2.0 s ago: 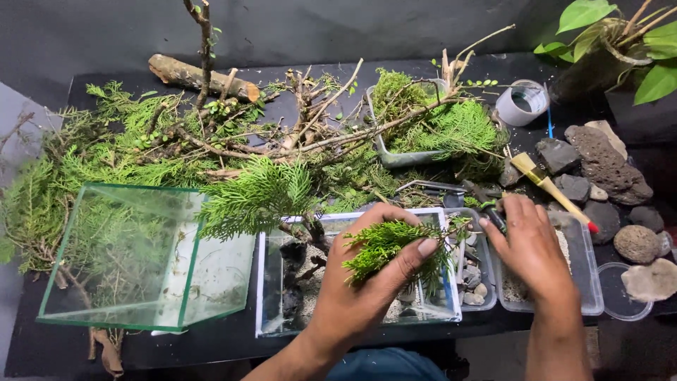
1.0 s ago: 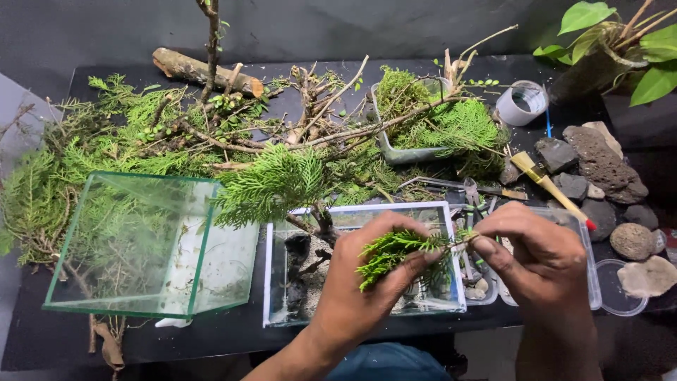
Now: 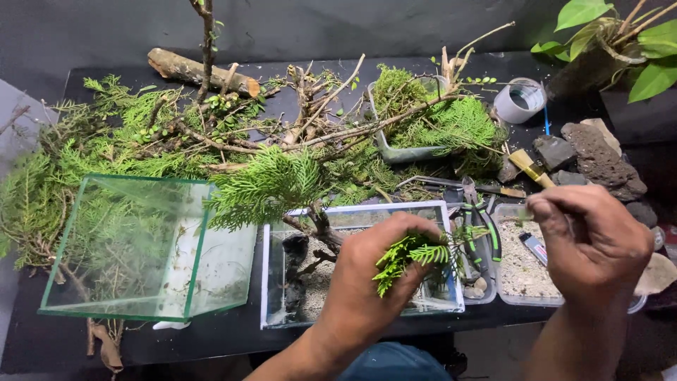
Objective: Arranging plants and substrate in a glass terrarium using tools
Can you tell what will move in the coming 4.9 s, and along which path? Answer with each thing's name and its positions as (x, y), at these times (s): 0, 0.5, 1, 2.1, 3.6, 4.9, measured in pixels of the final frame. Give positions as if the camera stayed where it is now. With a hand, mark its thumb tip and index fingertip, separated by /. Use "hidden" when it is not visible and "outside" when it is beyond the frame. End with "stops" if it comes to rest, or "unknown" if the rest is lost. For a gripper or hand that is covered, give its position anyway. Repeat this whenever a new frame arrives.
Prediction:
green cypress sprig: (419, 255) (427, 265) (430, 276) (417, 272) (382, 258) (384, 257)
black and green cutting pliers: (476, 217) (476, 217) (476, 217) (476, 217) (471, 197) (545, 181)
left hand: (417, 266)/(438, 239) (433, 270)/(447, 246) (431, 288)/(456, 254) (412, 282)/(433, 248) (377, 259)/(398, 233) (387, 260)/(403, 234)
right hand: (538, 199)/(543, 199) (474, 243)/(469, 229) (489, 219)/(486, 218) (461, 238)/(464, 235) (465, 236)/(481, 206) (554, 208)/(564, 198)

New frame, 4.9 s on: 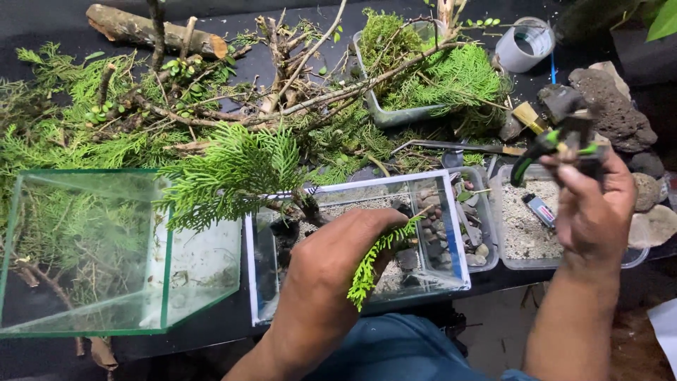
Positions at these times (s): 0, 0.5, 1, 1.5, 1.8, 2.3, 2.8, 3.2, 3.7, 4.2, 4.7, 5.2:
green cypress sprig: (382, 248) (385, 232) (425, 237) (434, 240) (439, 242) (438, 244) (441, 246) (445, 243) (445, 240) (450, 243) (462, 240) (446, 242)
black and green cutting pliers: (564, 145) (606, 170) (520, 227) (519, 235) (520, 234) (508, 235) (509, 234) (514, 237) (509, 233) (513, 237) (526, 235) (566, 218)
left hand: (385, 250)/(403, 221) (412, 233)/(416, 210) (442, 237)/(453, 210) (447, 240)/(466, 212) (461, 243)/(475, 213) (461, 244)/(471, 215) (460, 246)/(475, 215) (467, 246)/(480, 216) (458, 241)/(481, 212) (465, 242)/(485, 215) (461, 249)/(498, 213) (448, 240)/(489, 206)
right hand: (564, 171)/(576, 159) (567, 212)/(575, 203) (499, 261)/(476, 229) (499, 263)/(473, 244) (497, 263)/(470, 250) (494, 269)/(478, 256) (494, 264)/(484, 265) (498, 258)/(485, 252) (499, 257)/(489, 257) (503, 254)/(494, 244) (504, 246)/(493, 250) (542, 266)/(542, 262)

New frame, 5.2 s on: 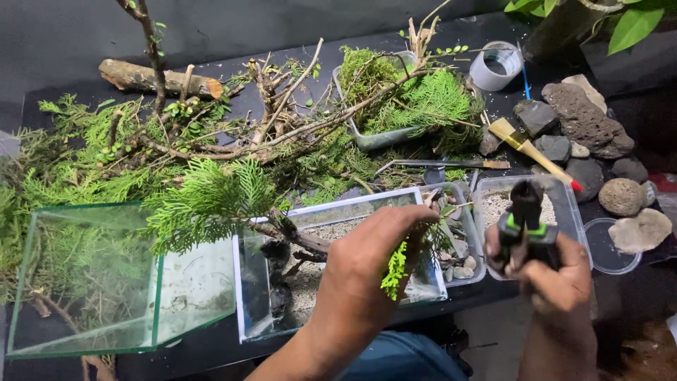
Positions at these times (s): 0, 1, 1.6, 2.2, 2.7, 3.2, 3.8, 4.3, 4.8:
green cypress sprig: (405, 252) (341, 265) (253, 316) (271, 337) (338, 358) (271, 352) (269, 338) (268, 328) (267, 325)
black and green cutting pliers: (526, 224) (497, 167) stops
translucent glue stick: (450, 237) (450, 237) (469, 232) (493, 226) (384, 303) (306, 292) (304, 289) (297, 285) (294, 286)
left hand: (410, 251)/(436, 216) (349, 267)/(354, 243) (277, 308)/(284, 296) (295, 330)/(306, 316) (357, 358)/(370, 340) (298, 349)/(308, 330) (291, 339)/(300, 325) (290, 329)/(299, 312) (290, 323)/(299, 313)
right hand: (515, 272)/(514, 268) (457, 211)/(459, 203) (452, 240)/(442, 202) (491, 231)/(497, 197) (386, 315)/(383, 296) (491, 194)/(496, 177) (500, 242)/(501, 221) (511, 231)/(529, 210) (559, 222)/(559, 209)

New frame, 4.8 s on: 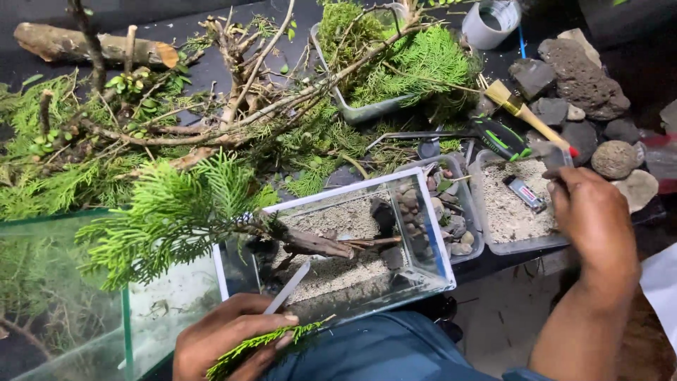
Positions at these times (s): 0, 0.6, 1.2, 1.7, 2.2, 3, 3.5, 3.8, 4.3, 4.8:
green cypress sprig: (264, 341) (269, 332) (358, 325) (390, 324) (384, 325) (389, 298) (401, 295) (399, 294) (391, 296) (390, 297)
translucent glue stick: (289, 287) (289, 272) (382, 258) (409, 257) (405, 265) (416, 239) (428, 236) (423, 237) (416, 239) (414, 238)
small lighter: (525, 194) (517, 183) (502, 205) (521, 232) (556, 220) (477, 188) (447, 200) (442, 201) (435, 203) (430, 207)
left hand: (290, 335)/(299, 323) (299, 329)/(299, 309) (362, 327)/(386, 303) (396, 333)/(411, 298) (381, 323)/(406, 300) (399, 299)/(417, 281) (411, 299)/(429, 280) (407, 296)/(426, 280) (397, 301)/(419, 280) (396, 299)/(419, 280)
right hand: (554, 190)/(555, 177) (521, 192)/(530, 181) (510, 218)/(510, 181) (451, 260)/(448, 222) (475, 208)/(476, 198) (488, 166)/(452, 202) (447, 179)/(425, 216) (446, 177)/(425, 218) (439, 180)/(422, 221) (431, 186)/(417, 223)

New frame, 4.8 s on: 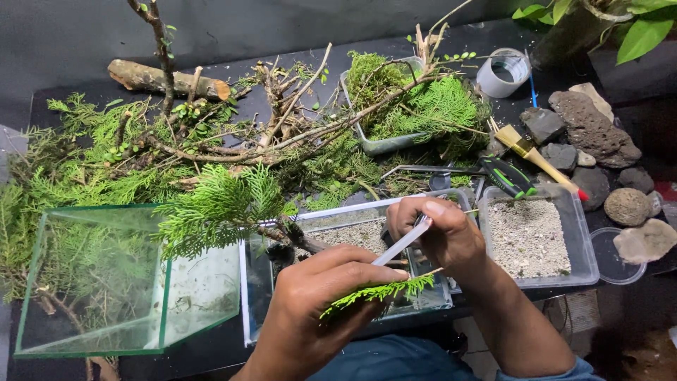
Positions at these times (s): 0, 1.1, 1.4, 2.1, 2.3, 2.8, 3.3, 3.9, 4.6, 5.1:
green cypress sprig: (380, 291) (380, 296) (380, 298) (379, 295) (381, 293) (382, 293) (382, 296) (382, 295) (384, 297) (365, 305)
translucent glue stick: (403, 242) (400, 247) (401, 251) (400, 245) (401, 244) (401, 244) (402, 247) (402, 248) (404, 248) (386, 253)
left hand: (385, 294)/(405, 279) (388, 303)/(405, 288) (388, 304)/(405, 289) (390, 301)/(402, 287) (389, 299)/(403, 284) (392, 302)/(405, 286) (392, 302)/(407, 288) (391, 303)/(405, 288) (395, 306)/(409, 290) (376, 311)/(390, 292)
right hand: (426, 206)/(415, 239) (420, 206)/(409, 241) (419, 208)/(409, 240) (419, 206)/(411, 239) (420, 207)/(410, 238) (419, 206)/(412, 237) (420, 204)/(412, 238) (418, 206)/(412, 239) (417, 208)/(411, 239) (446, 205)/(414, 237)

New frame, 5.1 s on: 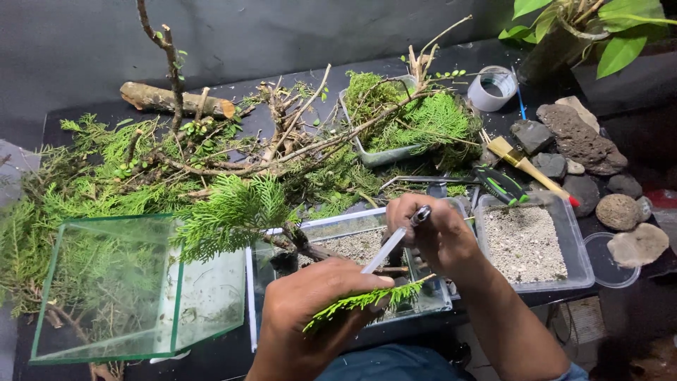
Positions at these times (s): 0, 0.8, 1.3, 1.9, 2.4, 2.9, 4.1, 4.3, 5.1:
green cypress sprig: (366, 300) (373, 310) (381, 303) (377, 305) (373, 306) (374, 304) (372, 302) stops
translucent glue stick: (384, 251) (392, 261) (400, 256) (396, 257) (395, 257) (394, 257) (392, 255) (390, 256) (382, 246)
small lighter: (421, 216) (416, 233) (410, 235) (410, 233) (409, 232) (408, 232) (406, 232) (404, 232) (505, 235)
left hand: (377, 305)/(389, 287) (389, 316)/(399, 297) (389, 308)/(404, 292) (391, 311)/(400, 293) (385, 310)/(399, 297) (388, 310)/(398, 295) (387, 309)/(395, 295) (384, 308)/(394, 293) (383, 299)/(387, 285)
right hand: (438, 206)/(410, 239) (423, 214)/(414, 244) (411, 220)/(407, 252) (413, 218)/(406, 248) (414, 217)/(408, 249) (411, 218)/(402, 249) (406, 216)/(402, 248) (405, 215)/(399, 248) (509, 212)/(511, 202)

